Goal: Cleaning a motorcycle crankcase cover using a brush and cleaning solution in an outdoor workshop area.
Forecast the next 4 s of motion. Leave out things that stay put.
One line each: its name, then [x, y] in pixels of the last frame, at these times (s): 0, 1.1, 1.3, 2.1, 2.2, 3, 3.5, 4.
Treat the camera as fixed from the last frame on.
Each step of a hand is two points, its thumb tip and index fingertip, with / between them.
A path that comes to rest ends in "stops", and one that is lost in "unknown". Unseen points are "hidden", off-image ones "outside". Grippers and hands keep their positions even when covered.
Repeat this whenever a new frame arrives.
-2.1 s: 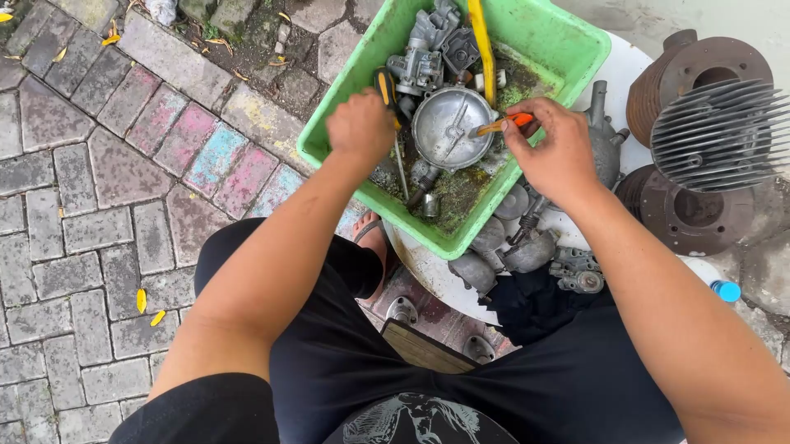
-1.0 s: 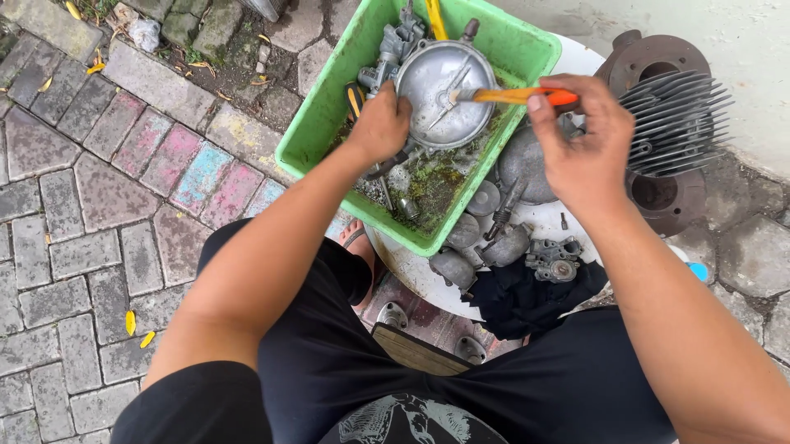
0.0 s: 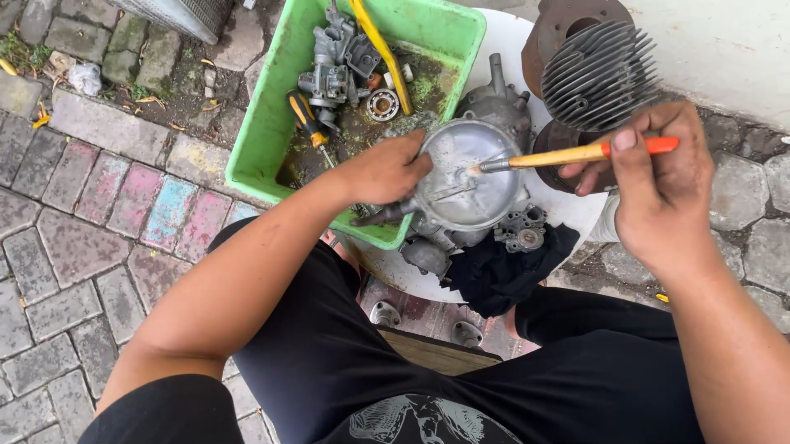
round silver crankcase cover: [468, 175] [462, 175] [461, 173] [460, 167] [461, 163] stops
orange-handled brush: [574, 154] [518, 205] [520, 205] [521, 195] [537, 183] [548, 187] [542, 202] [537, 184]
left hand: [435, 155]/[433, 163] [425, 168]/[411, 164] [428, 172]/[410, 165] [432, 168]/[426, 175] [433, 166]/[433, 187] [430, 169]/[426, 182] stops
right hand: [625, 131]/[630, 141] [490, 211]/[484, 211] [493, 212]/[480, 203] [505, 199]/[497, 188] [517, 185]/[512, 180] [524, 186]/[526, 187] [518, 202]/[502, 200] [516, 188]/[510, 184]

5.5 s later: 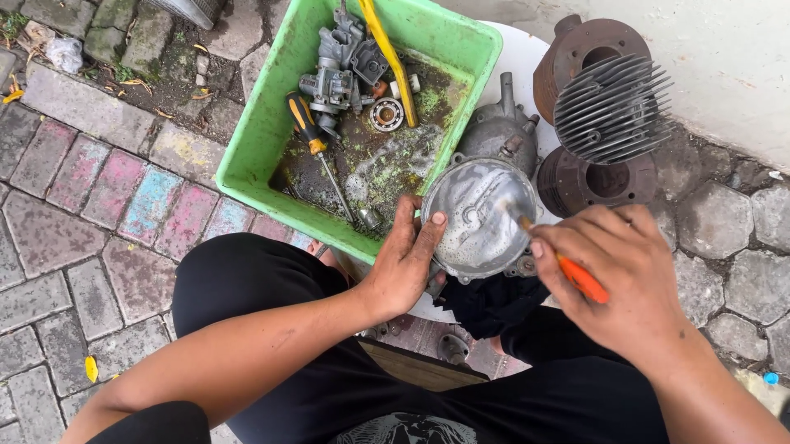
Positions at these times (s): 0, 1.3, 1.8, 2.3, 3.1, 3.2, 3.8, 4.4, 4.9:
round silver crankcase cover: [479, 217] [500, 243] [489, 233] [477, 217] [475, 213] [476, 212] [477, 217] [480, 225] [483, 227]
orange-handled brush: [553, 252] [538, 281] [554, 258] [559, 243] [546, 250] [546, 260] [555, 233] [564, 231] [544, 260]
left hand: [442, 216]/[432, 223] [447, 226]/[431, 205] [450, 230]/[442, 229] [441, 221]/[433, 218] [443, 213]/[430, 216] [444, 215]/[431, 218] [445, 219]/[431, 223] [448, 223]/[434, 227] [450, 226]/[436, 230]
right hand: [532, 245]/[533, 244] [516, 286]/[496, 259] [535, 249]/[535, 246] [534, 242]/[528, 224] [523, 256]/[519, 237] [522, 269]/[517, 255] [536, 231]/[531, 218] [541, 231]/[539, 216] [523, 264]/[516, 246]

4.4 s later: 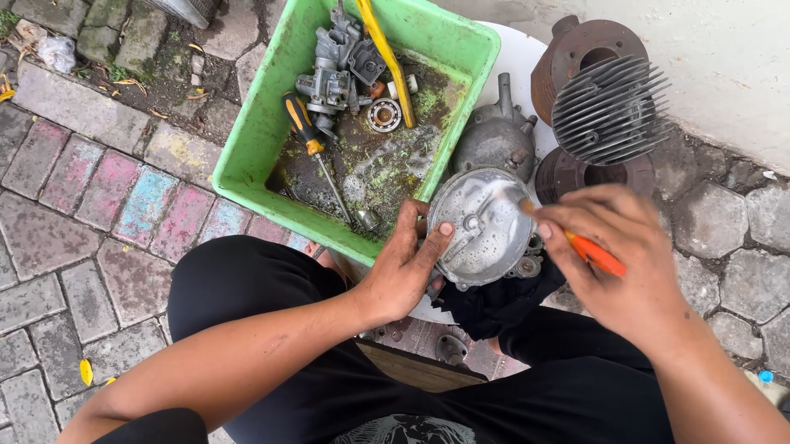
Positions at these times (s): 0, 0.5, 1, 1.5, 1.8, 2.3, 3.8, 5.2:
round silver crankcase cover: [480, 227] [483, 230] [488, 235] [492, 240] [496, 246] [484, 229] [482, 222] [489, 239]
orange-handled brush: [564, 233] [544, 263] [546, 271] [537, 281] [535, 275] [553, 263] [544, 278] [543, 250]
left hand: [447, 225]/[434, 229] [450, 229]/[435, 233] [454, 233]/[442, 232] [453, 228]/[441, 235] [455, 228]/[451, 238] [449, 228]/[437, 228] [455, 234]/[440, 227] [454, 232]/[441, 235]
right hand: [541, 233]/[539, 218] [524, 267]/[517, 249] [514, 278]/[513, 256] [512, 287]/[493, 268] [516, 286]/[499, 258] [530, 274]/[528, 255] [521, 286]/[510, 276] [526, 253]/[521, 233]

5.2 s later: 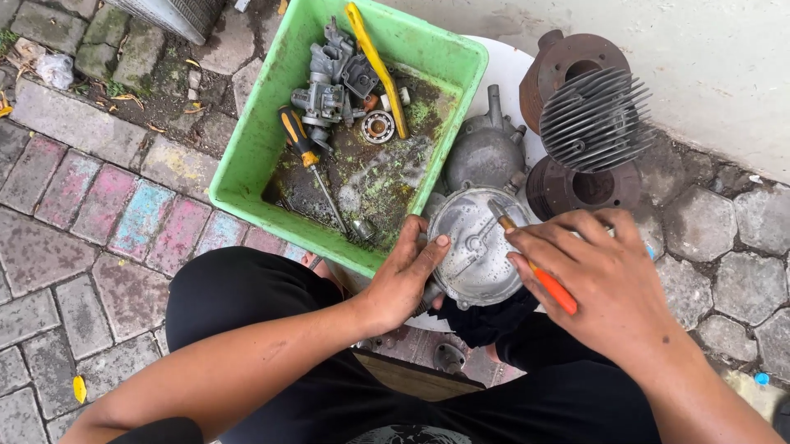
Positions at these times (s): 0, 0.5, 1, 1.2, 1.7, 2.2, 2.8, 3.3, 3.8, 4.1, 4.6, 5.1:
round silver crankcase cover: [480, 247] [491, 257] [495, 269] [490, 257] [477, 237] [470, 226] [469, 223] [474, 232] [475, 234] [470, 224] stops
orange-handled brush: [531, 257] [537, 267] [550, 276] [530, 295] [535, 260] [543, 271] [542, 263] [534, 280] [548, 275] [541, 262] [535, 286] [552, 246]
left hand: [446, 240]/[434, 244] [453, 249]/[442, 250] [454, 253]/[447, 261] [444, 246]/[438, 255] [439, 236]/[428, 243] [433, 230]/[423, 235] [430, 227]/[420, 233] [438, 236]/[429, 237] [441, 237]/[430, 239] [432, 228]/[422, 233] stops
right hand: [515, 260]/[510, 240] [516, 273]/[505, 254] [530, 273]/[500, 266] [517, 301]/[489, 298] [517, 273]/[502, 253] [523, 284]/[506, 261] [520, 271]/[515, 253] [510, 295]/[494, 268] [523, 286]/[510, 276] [523, 275]/[522, 256] [517, 295]/[490, 280] [530, 252]/[527, 232]

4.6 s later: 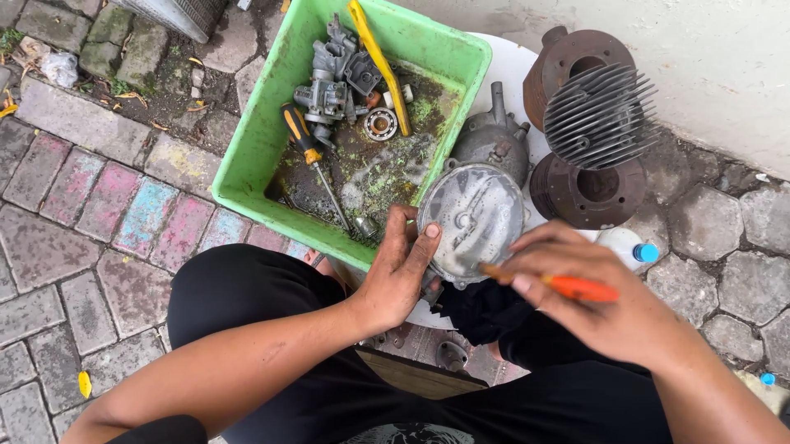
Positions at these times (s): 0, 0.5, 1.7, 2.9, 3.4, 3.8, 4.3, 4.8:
round silver crankcase cover: [472, 223] [473, 223] [470, 208] [478, 212] [465, 205] [471, 220] [486, 248] [499, 259]
orange-handled brush: [537, 281] [555, 242] [542, 268] [553, 264] [564, 240] [549, 243] [545, 256] [540, 279]
left hand: [434, 227]/[424, 230] [436, 229]/[424, 231] [439, 228]/[428, 213] [435, 246]/[427, 218] [430, 214]/[421, 214] [438, 218]/[423, 229] [452, 238]/[442, 246] [460, 246]/[450, 253]
right hand: [519, 290]/[492, 275] [533, 247]/[530, 228] [517, 273]/[513, 259] [531, 254]/[511, 271] [546, 245]/[546, 226] [532, 241]/[531, 231] [530, 260]/[526, 244] [517, 286]/[493, 266]

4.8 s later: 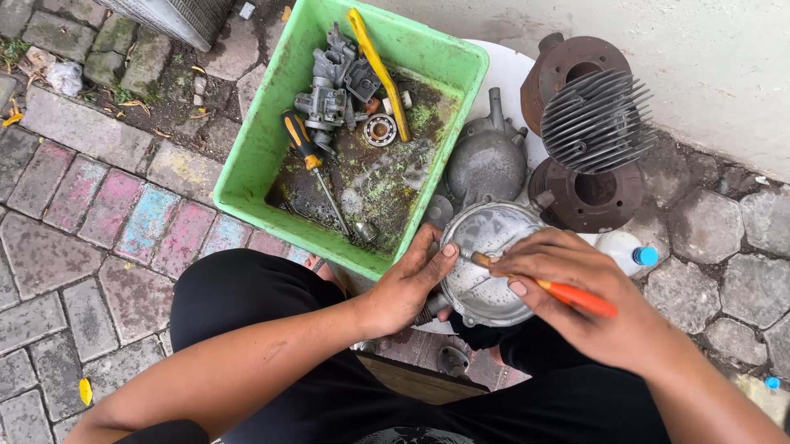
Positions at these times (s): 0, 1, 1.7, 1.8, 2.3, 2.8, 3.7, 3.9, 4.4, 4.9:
round silver crankcase cover: [496, 263] [492, 246] [476, 227] [471, 220] [480, 231] [479, 232] [477, 236] [478, 238] stops
orange-handled brush: [536, 281] [541, 278] [547, 262] [545, 266] [556, 255] [558, 273] [543, 254] [552, 253] [554, 255] [541, 269]
left hand: [457, 250]/[448, 257] [444, 241]/[436, 246] [437, 234]/[427, 239] [433, 225]/[423, 231] [442, 237]/[431, 239] [441, 238]/[431, 243] [445, 240]/[431, 245] [446, 244]/[435, 243] stops
right hand: [513, 288]/[489, 269] [519, 282]/[511, 263] [527, 266]/[522, 249] [522, 272]/[513, 251] [535, 260]/[526, 242] [534, 280]/[508, 267] [523, 251]/[519, 235] [530, 256]/[524, 238] [532, 255]/[521, 243] [517, 279]/[503, 248]

